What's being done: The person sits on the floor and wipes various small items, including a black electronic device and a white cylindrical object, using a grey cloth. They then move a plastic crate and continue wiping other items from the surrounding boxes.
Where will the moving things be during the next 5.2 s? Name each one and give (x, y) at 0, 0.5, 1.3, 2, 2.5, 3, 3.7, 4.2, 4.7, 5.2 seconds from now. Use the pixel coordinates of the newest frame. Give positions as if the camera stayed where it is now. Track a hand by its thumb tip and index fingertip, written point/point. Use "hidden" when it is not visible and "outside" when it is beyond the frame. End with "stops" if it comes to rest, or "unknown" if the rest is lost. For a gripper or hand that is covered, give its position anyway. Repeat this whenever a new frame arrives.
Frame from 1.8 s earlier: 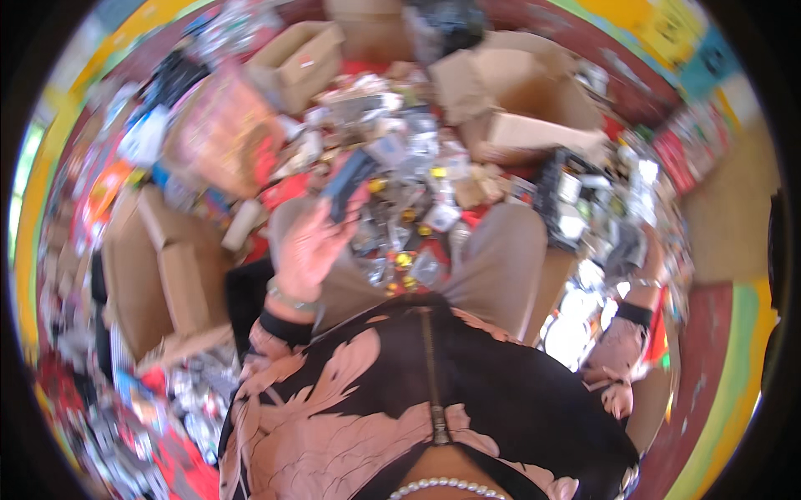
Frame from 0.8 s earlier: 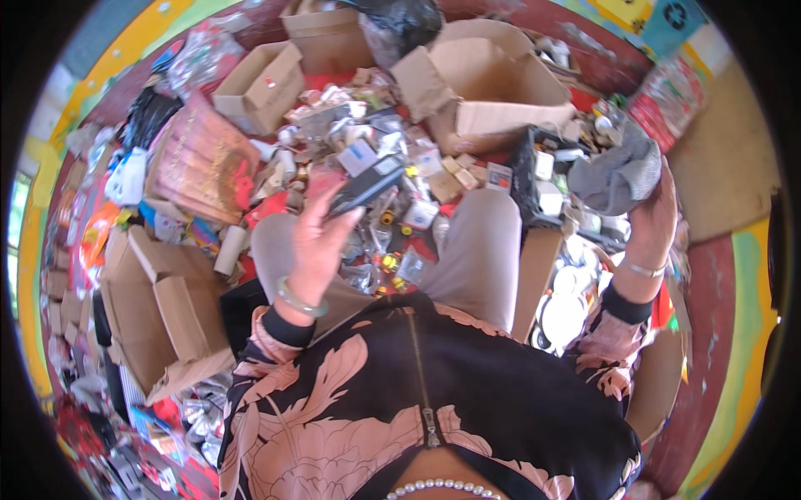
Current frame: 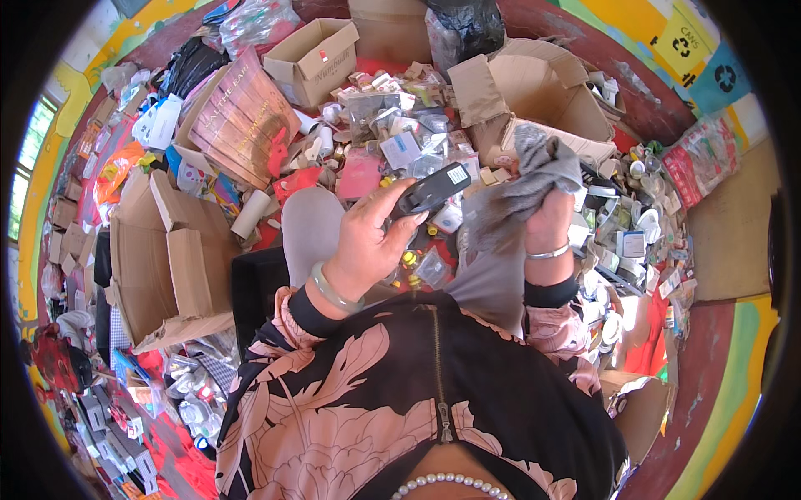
black electronic device: (432, 190) (433, 212) (439, 204) (443, 198) (460, 246) (381, 180) (402, 192) (403, 201) (400, 207) (397, 213)
grey cloth: (526, 185) (461, 221) (421, 214) (478, 173) (457, 208) (445, 194) (452, 235) (441, 232) (407, 220) (467, 216)
left hand: (419, 217)/(411, 183) (443, 227)/(434, 193) (412, 209)/(425, 206) (403, 201)/(429, 202) (453, 257)/(457, 212) (375, 180)/(397, 164) (400, 201)/(401, 167) (413, 207)/(421, 184) (439, 260)/(422, 206) (394, 216)/(412, 207)
right hand: (557, 154)/(543, 147) (477, 180)/(461, 179) (425, 205)/(427, 184) (517, 161)/(480, 147) (481, 172)/(466, 180) (471, 176)/(444, 164) (462, 179)/(443, 181) (444, 194)/(441, 187) (411, 233)/(402, 206) (479, 176)/(474, 165)

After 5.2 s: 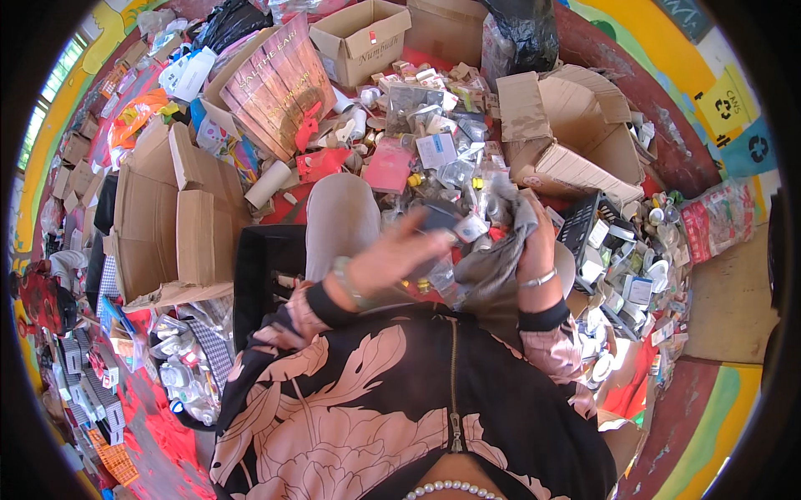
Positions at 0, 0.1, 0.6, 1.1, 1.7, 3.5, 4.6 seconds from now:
black electronic device: (441, 225) (346, 203) (281, 298) hidden hidden hidden hidden
grey cloth: (501, 237) (489, 234) (435, 191) (438, 212) (497, 247) (485, 301) (537, 244)
small white and blue carton: (436, 150) (436, 150) (437, 152) (438, 172) (465, 206) (452, 248) (554, 190)
round silver LED lamp with wired driver: hidden hidden hidden hidden (462, 207) (367, 204) (388, 191)
left hand: (440, 230)/(455, 221) (345, 187)/(358, 175) (266, 284)/(268, 289) (269, 255)/(273, 256) (418, 208)/(428, 197) (340, 212)/(370, 195) (352, 197)/(378, 171)
right hand: (522, 201)/(518, 188) (505, 192)/(500, 179) (443, 164)/(452, 157) (450, 177)/(451, 175) (501, 225)/(498, 213) (495, 271)/(488, 258) (571, 211)/(572, 208)

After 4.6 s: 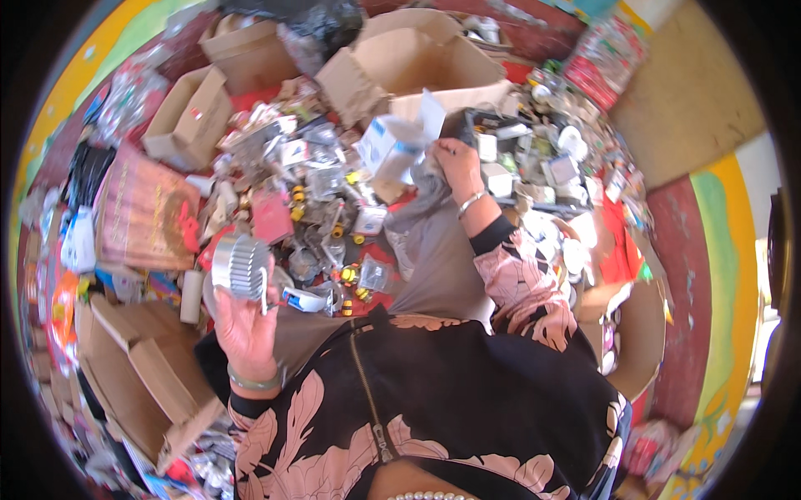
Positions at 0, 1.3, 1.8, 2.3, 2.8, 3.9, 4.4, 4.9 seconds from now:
grey cloth: (422, 200) (515, 146) (438, 137) (287, 259) (353, 203) (339, 189) (376, 200) (342, 244)
round silver LED lamp with wired driver: (240, 265) (292, 253) (300, 261) (299, 284) (304, 270) (324, 244) (338, 265) (328, 282)
left hand: (214, 293)/(226, 253) (307, 284)/(269, 235) (322, 290)/(262, 240) (349, 285)/(311, 247) (332, 305)/(279, 248) (362, 270)/(301, 209) (349, 298)/(311, 239) (329, 296)/(323, 247)
right hand: (433, 149)/(434, 146) (562, 134)/(552, 102) (497, 128)/(455, 106) (301, 252)/(284, 217) (361, 179)/(331, 177) (352, 198)/(336, 184) (396, 164)/(358, 172) (345, 230)/(326, 236)

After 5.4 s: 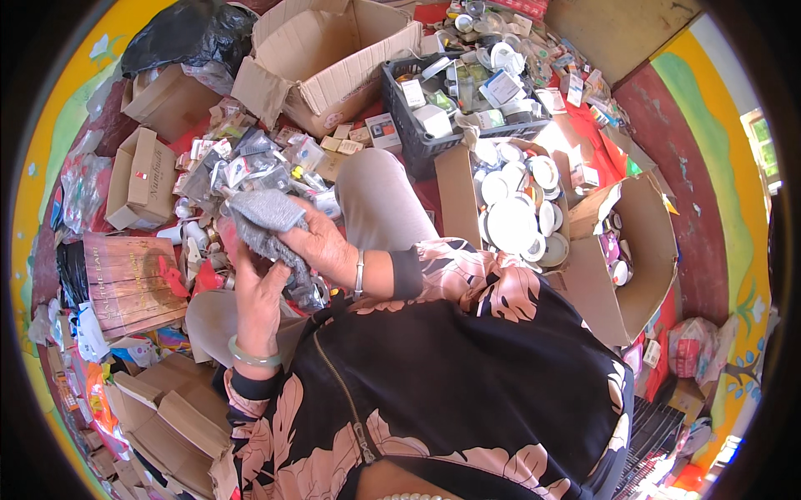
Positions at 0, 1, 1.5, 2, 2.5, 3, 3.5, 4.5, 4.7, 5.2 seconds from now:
grey cloth: (269, 227) (279, 240) (345, 194) (246, 302) (272, 209) (279, 238) (322, 231) (249, 247) (265, 204) (251, 251)
round silver LED lamp with wired driver: (260, 256) (286, 277) (242, 273) (252, 272) (264, 271) (263, 257) (294, 234) (246, 271) (253, 254) (259, 277)
left hand: (287, 262)/(259, 221) (305, 281)/(260, 241) (245, 294)/(228, 252) (202, 284)/(241, 244) (221, 269)/(252, 242) (230, 252)/(279, 234) (287, 271)/(255, 244) (216, 261)/(233, 237) (217, 259)/(241, 237) (221, 254)/(242, 234)
right hand: (277, 228)/(265, 202) (270, 230)/(271, 209) (352, 143)/(329, 162) (273, 291)/(226, 269) (267, 194)/(253, 178) (268, 238)/(252, 222) (299, 202)/(282, 219) (241, 246)/(232, 216) (261, 199)/(257, 184) (246, 233)/(238, 212)

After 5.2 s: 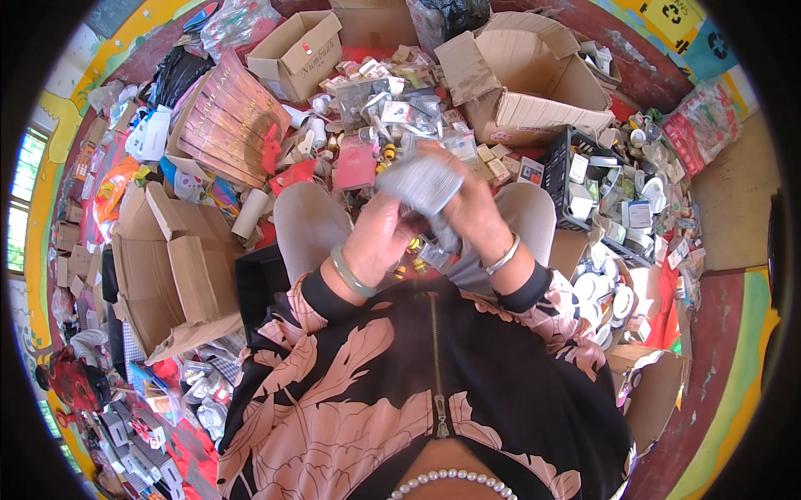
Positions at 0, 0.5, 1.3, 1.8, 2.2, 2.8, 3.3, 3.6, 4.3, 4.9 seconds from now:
grey cloth: (422, 190) (483, 199) (491, 166) (453, 173) (475, 158) (460, 176) (508, 171) (474, 160) (440, 210) (487, 186)
round silver LED lamp with wired driver: (413, 215) (373, 152) (402, 180) (406, 184) (412, 195) (413, 199) (421, 238) (424, 267) (431, 277) (427, 261)
left hand: (401, 170)/(424, 171) (332, 136)/(391, 134) (359, 153)/(423, 152) (366, 164)/(417, 158) (372, 170)/(433, 166) (374, 171)/(428, 169) (396, 180)/(445, 202) (445, 217)/(465, 227) (441, 226)/(453, 227) (436, 212)/(450, 210)
right hand: (434, 173)/(435, 151) (511, 177)/(476, 173) (482, 173)/(480, 157) (448, 186)/(444, 153) (468, 167)/(478, 154) (463, 179)/(461, 160) (525, 162)/(500, 158) (487, 159)/(460, 154) (451, 216)/(441, 182) (520, 160)/(482, 155)

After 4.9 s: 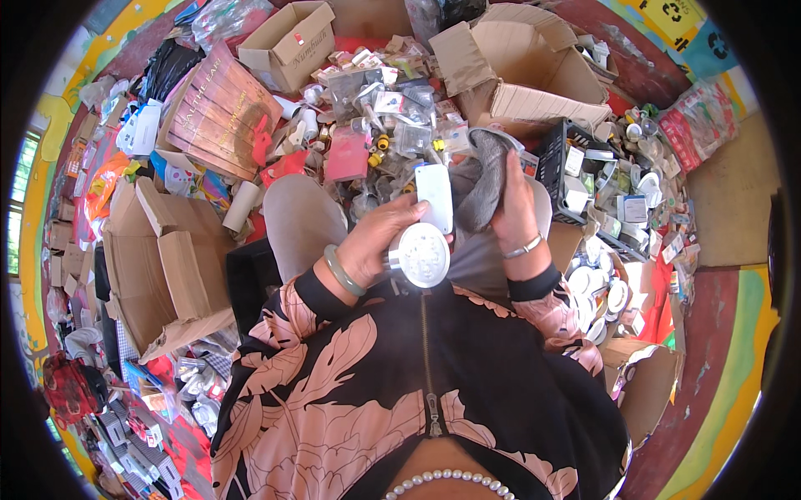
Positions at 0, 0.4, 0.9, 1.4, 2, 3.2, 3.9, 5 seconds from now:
grey cloth: (482, 177) (433, 202) (456, 174) (485, 178) (432, 160) (431, 174) (487, 149) (465, 177)
round silver LED lamp with wired driver: (421, 255) (424, 258) (421, 261) (413, 249) (423, 259) (415, 260) (403, 272) (374, 258)
left hand: (429, 205)/(443, 202) (425, 214)/(439, 198) (431, 213)/(443, 199) (416, 202)/(429, 186) (427, 208)/(435, 192) (422, 210)/(438, 211) (416, 207)/(434, 207) (375, 188)/(406, 193)
right hand: (516, 152)/(477, 146) (435, 212)/(440, 156) (456, 180)/(460, 147) (510, 167)/(503, 134) (444, 165)/(466, 125) (430, 180)/(430, 179) (533, 125)/(516, 114) (493, 139)/(484, 130)

